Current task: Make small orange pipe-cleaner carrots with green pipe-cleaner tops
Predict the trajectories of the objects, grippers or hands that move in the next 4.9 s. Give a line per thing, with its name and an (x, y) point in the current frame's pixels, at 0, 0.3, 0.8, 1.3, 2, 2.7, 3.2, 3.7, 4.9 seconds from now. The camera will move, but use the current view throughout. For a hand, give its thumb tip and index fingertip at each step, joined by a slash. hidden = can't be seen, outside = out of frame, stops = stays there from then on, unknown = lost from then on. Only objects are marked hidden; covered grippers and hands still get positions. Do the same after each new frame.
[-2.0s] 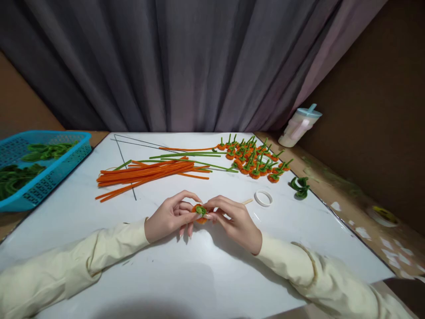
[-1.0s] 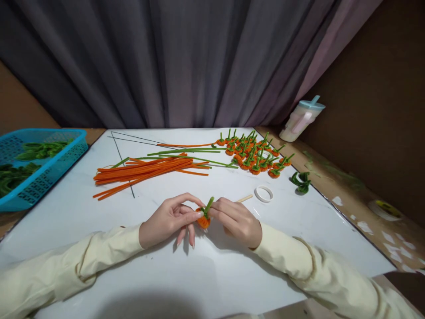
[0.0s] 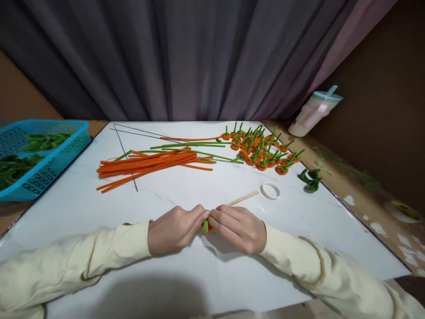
orange pipe-cleaner carrot with green top: (207, 226) (208, 216) (208, 214) (206, 206) (205, 206) (209, 212) (213, 216) (213, 211) (211, 206)
left hand: (205, 219)/(199, 228) (202, 215)/(201, 223) (201, 216)/(202, 223) (202, 203)/(200, 216) (201, 216)/(202, 221) (208, 207)/(199, 218) (216, 209)/(207, 217) (212, 203)/(205, 213) (213, 223)/(211, 198)
right hand: (216, 226)/(206, 224) (223, 213)/(207, 211) (212, 207)/(211, 211) (216, 198)/(215, 203) (208, 205)/(210, 208) (213, 211)/(214, 214) (216, 213)/(218, 215) (216, 208)/(219, 210) (215, 204)/(219, 206)

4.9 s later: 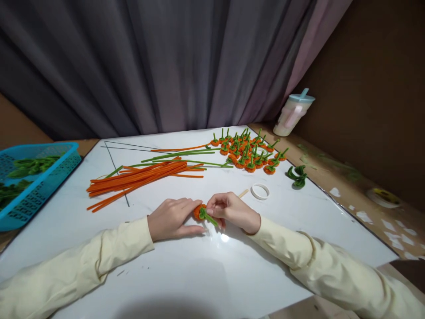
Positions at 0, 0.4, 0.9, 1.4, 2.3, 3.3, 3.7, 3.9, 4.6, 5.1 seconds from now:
left hand: (204, 230)/(201, 205) (200, 216)/(204, 207) (203, 223)/(210, 210) (201, 213)/(199, 202) (200, 211)/(196, 222) (201, 215)/(196, 223) (197, 213)/(195, 219) (197, 217)/(196, 220) stops
right hand: (204, 211)/(208, 213) (205, 210)/(207, 213) (207, 203)/(207, 206) (204, 210)/(210, 210) (213, 216)/(205, 220) (207, 211)/(210, 219) (205, 206)/(209, 220) (202, 208)/(209, 222) (200, 199)/(209, 218) (196, 201)/(206, 217)

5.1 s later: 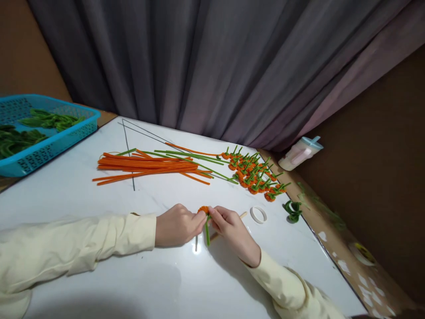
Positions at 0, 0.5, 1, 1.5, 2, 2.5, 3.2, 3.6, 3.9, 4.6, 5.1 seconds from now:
orange pipe-cleaner carrot with green top: (205, 216) (206, 217) (207, 220) (207, 228) (209, 209) (205, 204) (204, 207) (203, 209) (205, 212) (208, 203) (206, 205)
thin wooden stick: (242, 215) (242, 215) (242, 215) (242, 215) (215, 219) (213, 212) (236, 248) (227, 244) (210, 221) (247, 262) (235, 240)
left hand: (204, 221)/(201, 222) (203, 223)/(200, 225) (202, 222)/(196, 228) (207, 224)/(196, 230) (207, 205)/(199, 217) (202, 211)/(198, 218) (202, 214)/(199, 219) (201, 218)/(198, 223) (202, 218)/(199, 225) (211, 201)/(215, 193) (211, 209)/(218, 201)
right hand: (208, 206)/(212, 224) (208, 207)/(216, 225) (209, 208)/(218, 224) (216, 209)/(221, 221) (234, 227)/(221, 221) (212, 213)/(202, 207) (209, 217)/(201, 205) (208, 219)/(200, 207) (212, 222)/(200, 214) (214, 211)/(205, 196) (214, 213)/(203, 202)

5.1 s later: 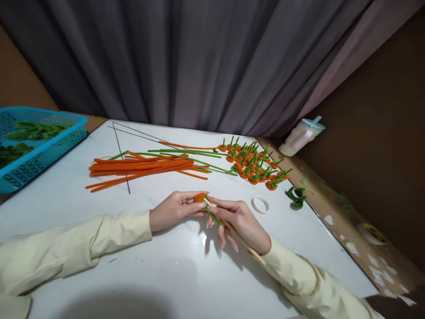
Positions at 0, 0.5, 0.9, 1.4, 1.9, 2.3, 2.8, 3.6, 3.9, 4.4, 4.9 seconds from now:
orange pipe-cleaner carrot with green top: (203, 201) (203, 202) (204, 203) (206, 203) (209, 200) (206, 204) (208, 210) (209, 213) (209, 213) (206, 211) (204, 215)
thin wooden stick: (235, 233) (248, 257) (219, 219) (223, 220) (232, 240) (212, 215) hidden hidden hidden (213, 216) (243, 235)
left hand: (207, 205)/(214, 196) (206, 202)/(212, 193) (206, 201)/(212, 196) (206, 211)/(212, 194) (205, 203)/(204, 211) (201, 213)/(202, 216) (203, 217)/(201, 221) (200, 219)/(200, 226) (204, 219)/(204, 221) (200, 220)/(209, 213) (201, 219)/(208, 213)
right hand: (209, 208)/(200, 198) (207, 212)/(199, 200) (213, 215)/(202, 200) (213, 211)/(203, 200) (212, 208)/(204, 198) (216, 220)/(202, 199) (227, 236)/(202, 210) (226, 237)/(211, 223) (222, 231)/(211, 226) (212, 220)/(211, 232) (214, 222)/(208, 231)

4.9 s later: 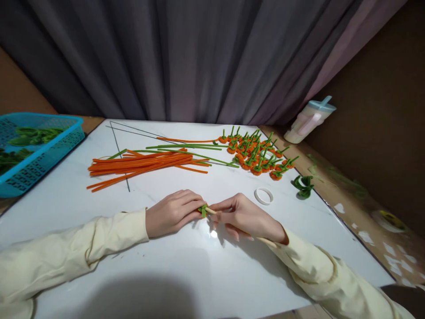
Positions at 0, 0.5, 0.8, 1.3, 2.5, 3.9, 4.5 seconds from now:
orange pipe-cleaner carrot with green top: (203, 210) (202, 217) (201, 215) (201, 217) (201, 219) stops
thin wooden stick: (242, 229) (232, 212) (227, 204) (225, 178) stops
left hand: (200, 214)/(207, 207) (198, 215)/(206, 212) (197, 214)/(204, 213) (198, 216)/(203, 215) (198, 215)/(202, 213) (198, 217)/(204, 220) (199, 218)/(204, 221)
right hand: (213, 217)/(208, 226) (218, 222)/(211, 230) (228, 206)/(213, 195) (210, 213)/(205, 214) (212, 215)/(201, 216) (208, 222)/(205, 224) (209, 216)/(208, 219)

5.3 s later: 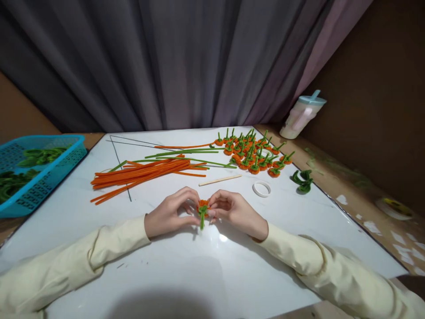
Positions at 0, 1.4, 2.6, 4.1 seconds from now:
orange pipe-cleaner carrot with green top: (203, 210) (203, 208) (199, 198) (198, 197)
left hand: (202, 218)/(200, 210) (200, 202)/(199, 211) (200, 191)/(195, 200) (192, 199)/(199, 194)
right hand: (204, 213)/(211, 206) (205, 209)/(205, 211) (208, 197)/(205, 203) (203, 194)/(196, 197)

